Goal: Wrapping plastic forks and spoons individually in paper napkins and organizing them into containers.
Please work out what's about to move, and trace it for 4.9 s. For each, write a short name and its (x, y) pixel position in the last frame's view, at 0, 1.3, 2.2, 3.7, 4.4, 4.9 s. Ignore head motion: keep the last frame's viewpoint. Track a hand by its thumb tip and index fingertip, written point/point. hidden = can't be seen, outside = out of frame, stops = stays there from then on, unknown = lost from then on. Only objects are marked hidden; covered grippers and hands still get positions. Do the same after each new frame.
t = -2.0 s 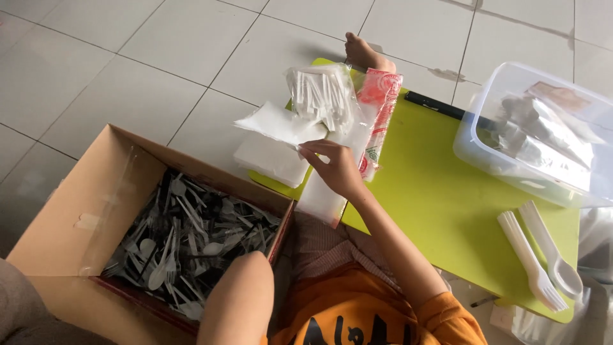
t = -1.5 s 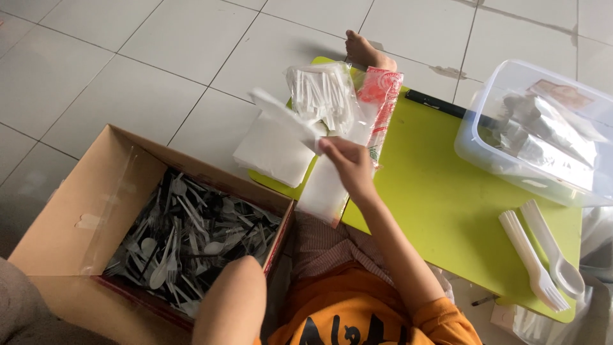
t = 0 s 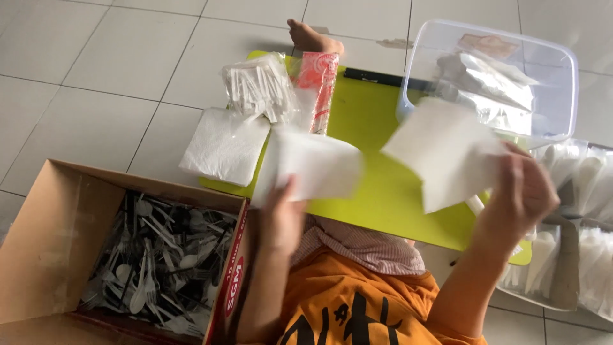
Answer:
white paper napkin: (445, 153) (379, 184) (382, 176) stops
white paper napkin: (314, 167) (232, 145) stops
white plastic fork: hidden hidden (463, 198) (385, 206) (322, 193) (333, 213)
white plastic spoon: hidden hidden hidden (484, 195) (363, 212) (340, 218)
left hand: (296, 181)/(296, 153) (359, 222)/(354, 198) (355, 229)/(346, 193) (359, 237)/(338, 189) (317, 201)/(320, 190) (346, 216)/(350, 201)
right hand: (503, 158)/(498, 155) (423, 193)/(439, 168) (456, 206)/(463, 203) (487, 191)/(490, 191) (381, 206)/(383, 200) (362, 211)/(360, 207)

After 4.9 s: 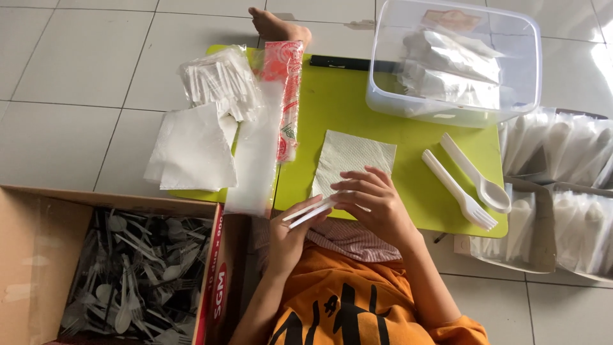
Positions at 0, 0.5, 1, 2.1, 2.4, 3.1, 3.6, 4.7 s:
white plastic fork: (308, 208) (344, 201) (380, 210) (356, 191) (356, 188) (358, 183) (357, 181) (348, 181)
white plastic spoon: (314, 213) (349, 198) (381, 207) (356, 190) (356, 187) (359, 182) (357, 180) (348, 180)
left hand: (320, 210)/(324, 194) (348, 221)/(338, 192) (341, 218)/(351, 206) (330, 200)/(340, 195) (330, 193)/(341, 189) (333, 193)/(341, 188) (333, 192)/(343, 186) (325, 193)/(343, 178)
right hand: (335, 204)/(333, 199) (342, 208)/(345, 201) (414, 210)/(415, 195) (391, 190)/(393, 186) (385, 188)/(386, 185) (392, 181)/(385, 171) (393, 188)/(384, 175) (362, 181)/(359, 174)

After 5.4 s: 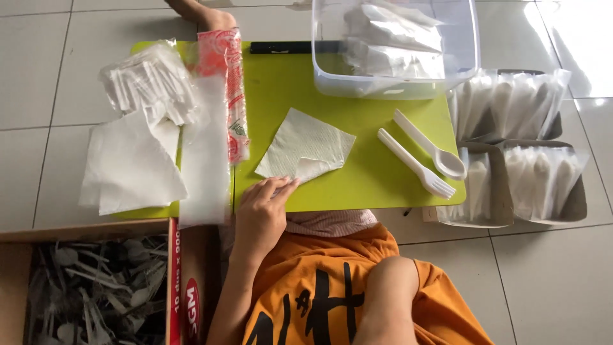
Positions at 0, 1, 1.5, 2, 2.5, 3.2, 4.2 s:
white paper napkin: (306, 148) (303, 158) (304, 159) (300, 170) (297, 172) (299, 179) (292, 182)
left hand: (281, 193)/(300, 179) (283, 194)/(278, 183) (273, 197)/(270, 173) (275, 203)/(272, 186) (283, 203)/(266, 181) (279, 205)/(265, 184) (268, 198)/(259, 185)
right hand: (369, 238)/(346, 223) (318, 179)/(315, 175) (323, 176)/(318, 170) (327, 173)/(322, 168) (329, 173)/(322, 166) (335, 171)/(327, 165) (338, 167)/(328, 162)

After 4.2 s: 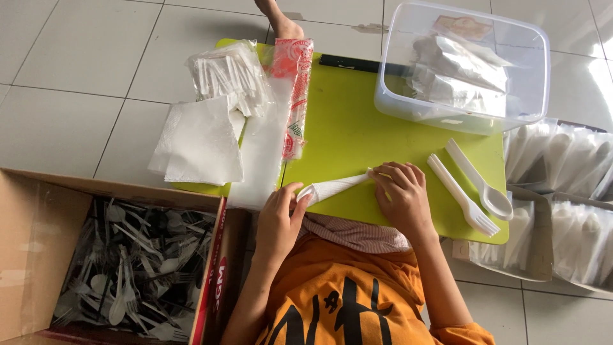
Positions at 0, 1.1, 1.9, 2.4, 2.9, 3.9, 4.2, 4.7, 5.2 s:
white paper napkin: (335, 186) (329, 198) (336, 149) (357, 140) (376, 139) (417, 177) (417, 176) (416, 173) (421, 174)
white plastic fork: (330, 188) (326, 197) (336, 147) (357, 135) (379, 135) (419, 176) (421, 176) (418, 172) (426, 174)
white plastic spoon: hidden hidden (335, 145) (357, 133) (379, 133) (419, 175) (420, 174) (418, 171) (426, 172)
clear plastic sleeve: hidden hidden hidden hidden hidden hidden (263, 179) (256, 224) (340, 200)
left hand: (309, 197)/(302, 184) (287, 194)/(291, 192) (267, 206)/(259, 191) (250, 192)/(253, 193) (250, 209)/(253, 194) (263, 230)/(233, 212) (261, 210)/(242, 212) (251, 224)/(241, 234) (314, 215)/(327, 177)
right hand: (377, 182)/(370, 175) (368, 218)/(365, 205) (344, 194)/(345, 188) (350, 189)/(352, 183) (356, 183)/(358, 180) (359, 185)/(368, 183) stops

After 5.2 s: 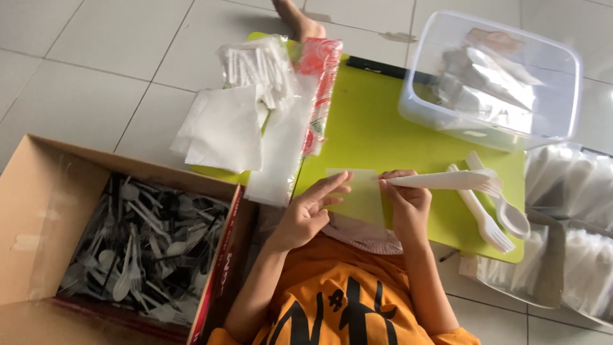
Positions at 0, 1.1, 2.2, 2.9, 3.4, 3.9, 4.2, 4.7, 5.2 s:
white paper napkin: (441, 180) (436, 175) (445, 183) (440, 184) (421, 185) (412, 183) (400, 189) (361, 196) (346, 205)
white plastic fork: (445, 180) (441, 174) (449, 183) (444, 184) (425, 184) (414, 183) (403, 188) (363, 195) (346, 205)
white plastic spoon: (445, 178) (441, 172) (449, 181) (445, 182) (425, 182) (415, 181) (403, 187) (363, 194) (346, 205)
clear plastic sleeve: (354, 199) (345, 206) (346, 208) (347, 212) (343, 213) (339, 219) (345, 221) (339, 210) (347, 210)
left hand: (328, 212)/(344, 174) (350, 201)/(349, 189) (354, 200)/(349, 199) (355, 201)/(350, 201) (359, 208)/(356, 203) (351, 205)/(353, 203) (352, 204)/(352, 200) (342, 215)/(341, 208) (354, 212)/(352, 204)
right hand: (379, 183)/(387, 183) (381, 184)/(388, 182) (382, 188)/(391, 187) (378, 194)/(386, 192) (365, 201)/(371, 199) (378, 197)/(373, 195) (377, 201)/(384, 180) (403, 179)/(400, 173) (364, 217)/(355, 200)

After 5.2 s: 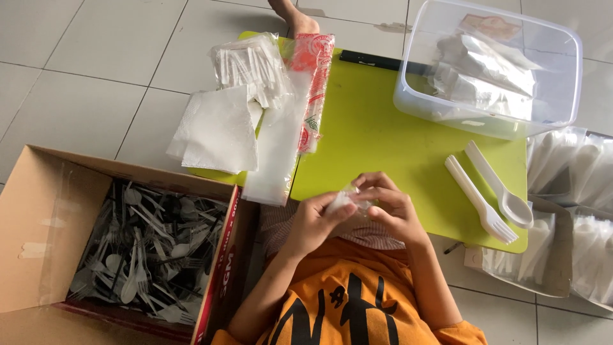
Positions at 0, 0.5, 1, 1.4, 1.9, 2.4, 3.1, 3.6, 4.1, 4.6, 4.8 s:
white paper napkin: (345, 202) (365, 187) (458, 70) hidden hidden hidden hidden hidden hidden hidden hidden
white paper napkin: (216, 129) (216, 129) (216, 129) (216, 129) (216, 129) (220, 135) (371, 163) (389, 158) (388, 165) stops
white plastic fork: (345, 202) (365, 187) (458, 70) hidden hidden hidden hidden hidden hidden hidden hidden
white plastic spoon: (345, 202) (365, 187) (458, 70) hidden hidden hidden hidden hidden hidden hidden hidden
clear plastic sleeve: (347, 207) (364, 183) (458, 70) hidden hidden hidden hidden hidden hidden hidden hidden
white plastic fork: hidden hidden hidden hidden hidden hidden hidden (480, 180) (384, 189) (377, 200) (381, 211)
white plastic spoon: hidden hidden hidden hidden hidden hidden hidden hidden (509, 177) (496, 166) (509, 172)
left hand: (353, 209)/(352, 201) (297, 176)/(310, 166) (313, 200)/(327, 196) (310, 203)/(324, 202) (260, 181)/(236, 159) (272, 164)/(252, 145) (407, 218)/(390, 184) (411, 208)/(396, 178) (396, 217)/(400, 191) (384, 225)/(388, 210) (387, 234)/(391, 231)
right hand: (363, 213)/(354, 197) (416, 189)/(416, 180) (494, 74)/(489, 61) (481, 66)/(505, 43) (421, 147)/(433, 124) (325, 255)/(316, 236) (469, 193)/(469, 186) (484, 191)/(485, 190) (459, 190)/(470, 185) (498, 177)/(503, 176) (495, 182)/(505, 181)

